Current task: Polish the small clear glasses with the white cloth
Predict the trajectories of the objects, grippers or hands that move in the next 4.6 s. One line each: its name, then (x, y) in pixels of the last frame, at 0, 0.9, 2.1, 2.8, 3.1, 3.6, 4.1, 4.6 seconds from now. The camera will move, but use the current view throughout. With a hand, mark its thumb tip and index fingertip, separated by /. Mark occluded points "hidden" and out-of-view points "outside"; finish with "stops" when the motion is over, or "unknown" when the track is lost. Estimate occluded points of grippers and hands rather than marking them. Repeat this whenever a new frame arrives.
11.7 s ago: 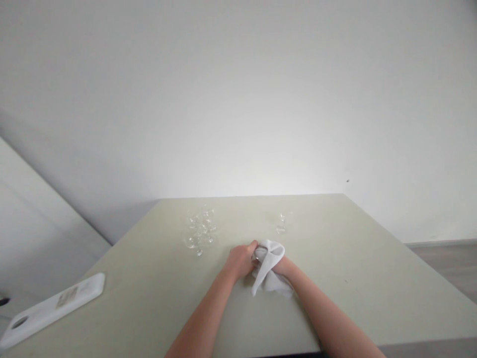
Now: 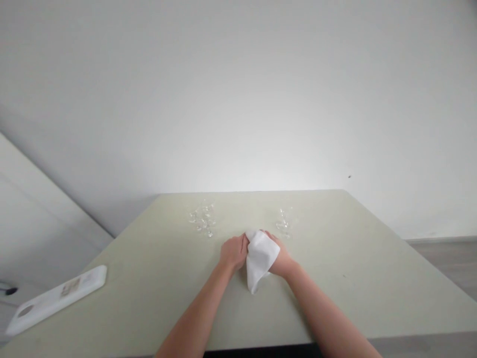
white cloth: (260, 259) (252, 251) (259, 264) (261, 258) (249, 257) (263, 261) (257, 258) (254, 260)
left hand: (247, 236)/(247, 243) (246, 231)/(242, 235) (260, 242)/(251, 234) (256, 238)/(254, 233) (243, 232)/(249, 241) (268, 252)/(258, 236) (256, 243)/(252, 237) (255, 243)/(251, 238)
right hand: (254, 256)/(250, 241) (257, 250)/(251, 231) (255, 243)/(253, 237) (259, 241)/(258, 236) (250, 256)/(247, 238) (259, 244)/(254, 238) (255, 244)/(256, 237) (250, 254)/(250, 239)

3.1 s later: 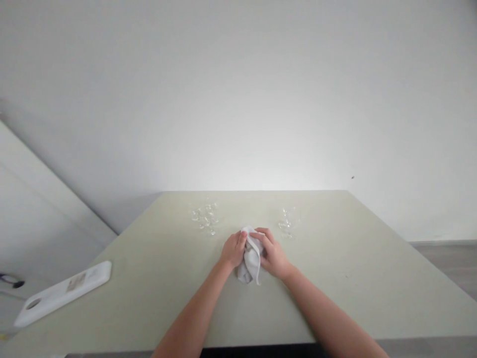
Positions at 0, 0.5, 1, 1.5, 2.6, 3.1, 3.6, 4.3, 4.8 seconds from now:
white cloth: (250, 256) (265, 260) (259, 257) (255, 259) (261, 259) (252, 261) stops
left hand: (245, 231)/(251, 240) (270, 251)/(259, 235) (258, 242)/(254, 236) (257, 242)/(252, 237) (256, 243)/(258, 235) (248, 232)/(251, 242) (251, 233)/(252, 239) (252, 231)/(254, 247) (253, 233)/(253, 244)
right hand: (252, 255)/(249, 237) (261, 243)/(256, 237) (257, 243)/(258, 236) (252, 253)/(252, 238) (257, 241)/(258, 235) (249, 259)/(250, 241) (250, 254)/(252, 238) (248, 264)/(249, 243) (249, 259)/(252, 240)

